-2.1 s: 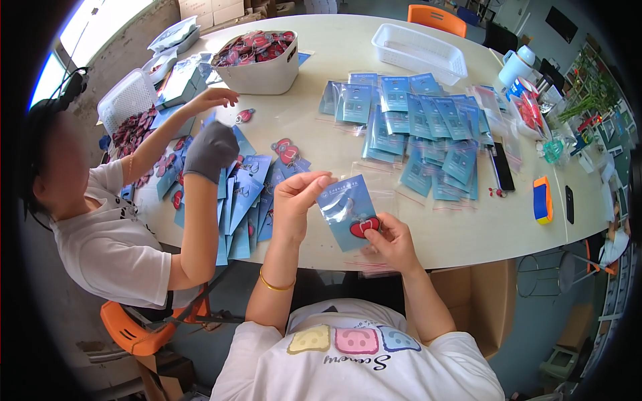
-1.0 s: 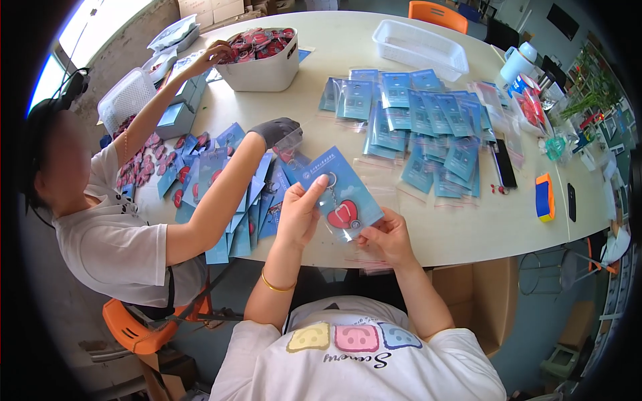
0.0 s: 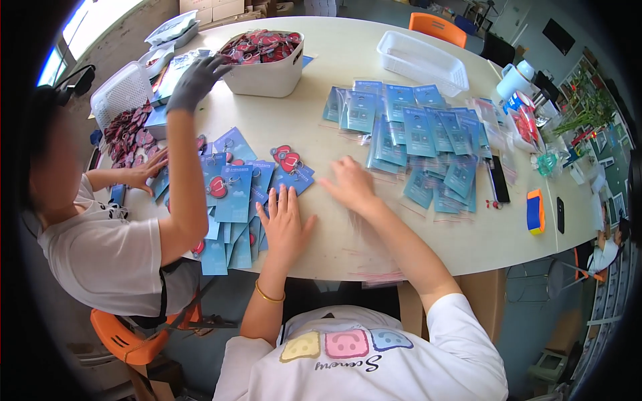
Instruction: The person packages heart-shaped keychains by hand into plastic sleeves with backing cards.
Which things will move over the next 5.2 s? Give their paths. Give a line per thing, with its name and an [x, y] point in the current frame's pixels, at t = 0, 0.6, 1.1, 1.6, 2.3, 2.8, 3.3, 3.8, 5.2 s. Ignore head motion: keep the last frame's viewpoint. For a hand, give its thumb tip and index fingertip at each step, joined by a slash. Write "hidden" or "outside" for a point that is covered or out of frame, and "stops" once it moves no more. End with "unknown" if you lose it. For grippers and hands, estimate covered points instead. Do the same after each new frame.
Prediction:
blue card with heart keychain: [294, 177] [326, 161] [380, 185] [369, 179] [383, 191] [400, 200] [389, 175] [366, 224] [355, 193]
clear plastic sleeve: hidden hidden hidden hidden hidden [371, 222] [383, 236] [319, 171] [355, 196]
left hand: [313, 216]/[290, 189] [312, 202]/[296, 172] [375, 185]/[386, 186] [358, 183]/[370, 181] [364, 189]/[375, 190] [365, 231]/[352, 225] [370, 220]/[370, 219] [321, 174]/[324, 175] [363, 214]/[364, 216]
right hand: [329, 177]/[338, 168] [350, 160]/[346, 158] [399, 179]/[406, 162] [377, 217]/[386, 201] [390, 211]/[393, 206] [402, 212]/[403, 219] [401, 193]/[397, 189] [375, 241]/[372, 240] [383, 217]/[373, 210]

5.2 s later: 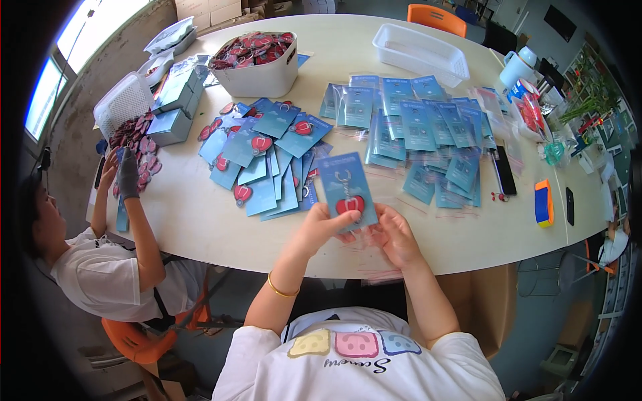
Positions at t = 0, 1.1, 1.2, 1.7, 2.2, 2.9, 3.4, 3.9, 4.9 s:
blue card with heart keychain: [347, 191] [409, 121] stops
clear plastic sleeve: [347, 194] [409, 121] stops
blue card with heart keychain: [304, 133] [333, 153] [337, 157] [344, 165] [362, 178] [347, 181] [342, 186] [336, 182] [409, 180]
left hand: [358, 212]/[360, 214] [289, 164]/[271, 144] [309, 165]/[307, 149] [328, 173]/[339, 172] [335, 190]/[336, 183] [323, 195]/[326, 187] [318, 206]/[324, 193] [313, 193]/[324, 192] [348, 214]/[344, 212]
right hand: [379, 215]/[369, 208] [343, 157]/[343, 149] [344, 164]/[344, 154] [346, 186]/[362, 177] [371, 191]/[374, 184] [393, 194]/[388, 186] [382, 225]/[393, 225] [362, 240]/[359, 242] [406, 201]/[402, 195]

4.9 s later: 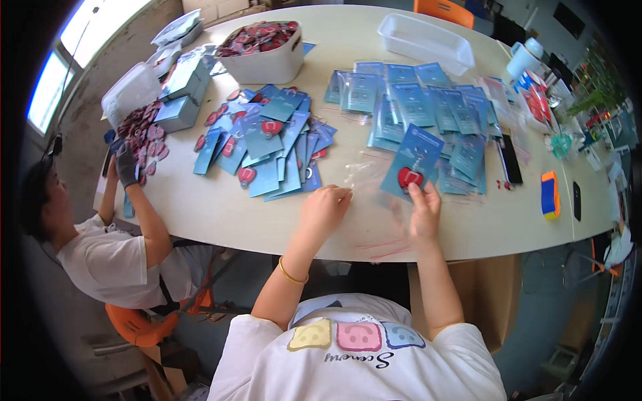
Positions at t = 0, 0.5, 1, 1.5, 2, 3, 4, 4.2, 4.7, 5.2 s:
blue card with heart keychain: [412, 163] [391, 157] [362, 209] [367, 197] [353, 200] [335, 182] [421, 104] stops
clear plastic sleeve: [369, 200] [385, 225] [304, 156] [287, 141] [343, 170] [337, 186] [421, 104] stops
blue card with heart keychain: [263, 137] [263, 137] [263, 137] [263, 137] [263, 137] [263, 137] [269, 134] [291, 143] [340, 159] [387, 174]
left hand: [351, 197]/[348, 195] [367, 211]/[371, 210] [292, 156]/[296, 160] [292, 158]/[297, 156] [317, 169]/[321, 164] [344, 198]/[347, 190] [270, 151]/[265, 147] [289, 168]/[283, 164] [337, 177]/[331, 168] [368, 211]/[348, 191]
right hand: [409, 185]/[406, 179] [390, 182]/[385, 173] [372, 224]/[367, 217] [371, 217]/[365, 205] [366, 218]/[362, 210] [362, 225]/[357, 209] [320, 173]/[320, 149] [304, 163]/[313, 125] [363, 180]/[367, 180] [395, 192]/[389, 189]

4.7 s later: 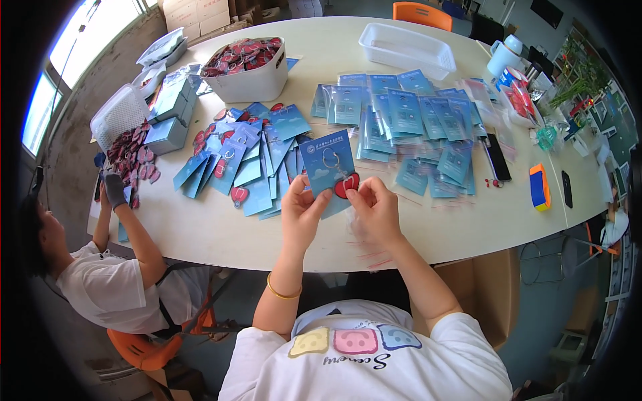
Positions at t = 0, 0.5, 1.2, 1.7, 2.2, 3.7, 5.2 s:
blue card with heart keychain: [330, 172] [377, 183] [375, 170] [341, 163] [344, 207] [330, 198] [427, 105]
clear plastic sleeve: hidden [358, 212] [359, 214] [356, 224] [292, 154] [331, 200] [427, 105]
left hand: [329, 190]/[322, 182] [361, 220]/[340, 203] [340, 204]/[343, 189] [342, 214]/[346, 214] [297, 171]/[302, 169] [318, 182]/[320, 182] [295, 170]/[280, 153]
right hand: [354, 190]/[358, 190] [386, 199]/[380, 197] [385, 189]/[379, 181] [357, 186]/[349, 180] [363, 225]/[358, 222] [354, 210]/[349, 205] [306, 120]/[312, 116]

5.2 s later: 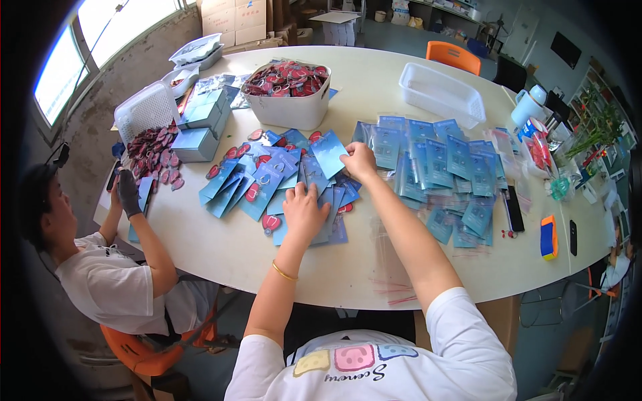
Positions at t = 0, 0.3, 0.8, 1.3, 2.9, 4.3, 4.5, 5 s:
blue card with heart keychain: [330, 153] [382, 151] [398, 200] [430, 219] [379, 243] [347, 241] [323, 234] [317, 238]
clear plastic sleeve: hidden hidden hidden [388, 251] [342, 201] [349, 241] [326, 237] [320, 242]
left hand: [326, 205]/[313, 186] [308, 179]/[298, 161] [387, 206]/[392, 208] [386, 244]/[363, 237] [339, 202]/[340, 200] [359, 262]/[366, 257] [340, 264]/[343, 255] [336, 270]/[340, 262]
right hand: [341, 156]/[346, 152] [381, 154]/[378, 147] [404, 216]/[399, 211] [432, 231]/[425, 230] [384, 264]/[384, 256] [378, 271]/[383, 266] [357, 270]/[358, 267] [352, 279]/[354, 276]

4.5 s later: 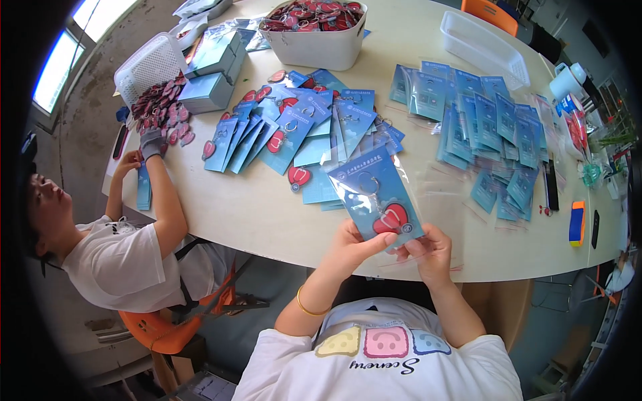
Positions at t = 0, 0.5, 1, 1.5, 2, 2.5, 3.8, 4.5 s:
blue card with heart keychain: [376, 198] [372, 205] [382, 208] [519, 123] [525, 121] stops
clear plastic sleeve: [377, 202] [373, 208] [383, 213] [519, 123] [525, 121] stops
blue card with heart keychain: [286, 138] [286, 138] [286, 138] [302, 121] [392, 159] [456, 188] [477, 215] [413, 229]
clear plastic sleeve: hidden hidden hidden hidden hidden hidden [423, 211] [392, 166]
left hand: [391, 235]/[394, 223] [390, 245]/[394, 234] [397, 237]/[397, 230] [304, 142]/[281, 105] [423, 186]/[372, 117] [420, 194]/[418, 191] [404, 196]/[403, 199] [404, 181]/[404, 178]
right hand: [407, 241]/[407, 236] [402, 252]/[404, 248] [429, 235]/[419, 224] [512, 139]/[527, 126] [401, 208]/[412, 178] [458, 217]/[456, 195] [472, 240]/[472, 227] [420, 252]/[420, 236]

